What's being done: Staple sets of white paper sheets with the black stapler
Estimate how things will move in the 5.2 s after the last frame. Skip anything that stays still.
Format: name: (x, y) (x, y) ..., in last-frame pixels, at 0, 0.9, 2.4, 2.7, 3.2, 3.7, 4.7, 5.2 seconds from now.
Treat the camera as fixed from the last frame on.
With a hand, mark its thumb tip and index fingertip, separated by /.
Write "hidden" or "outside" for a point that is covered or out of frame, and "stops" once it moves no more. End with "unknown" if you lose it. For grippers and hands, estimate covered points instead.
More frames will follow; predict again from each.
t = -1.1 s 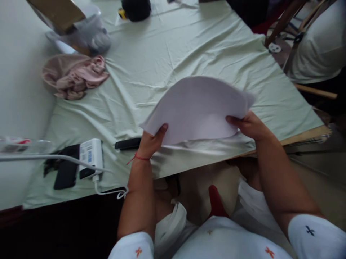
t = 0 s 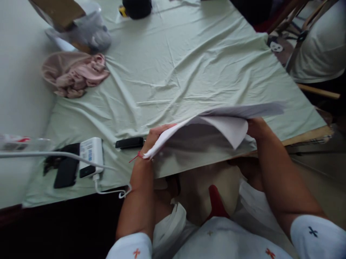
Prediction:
stack of white paper sheets: (208, 122) (195, 106) (182, 118) (180, 115) (180, 113) (182, 115) (201, 108) (204, 104)
left hand: (175, 132)/(173, 136) (170, 126)/(172, 137) (129, 134)/(130, 130) (127, 133)/(128, 129) (132, 136)/(128, 129) (128, 136)/(130, 132) (161, 127)/(163, 135) (161, 124)/(164, 131)

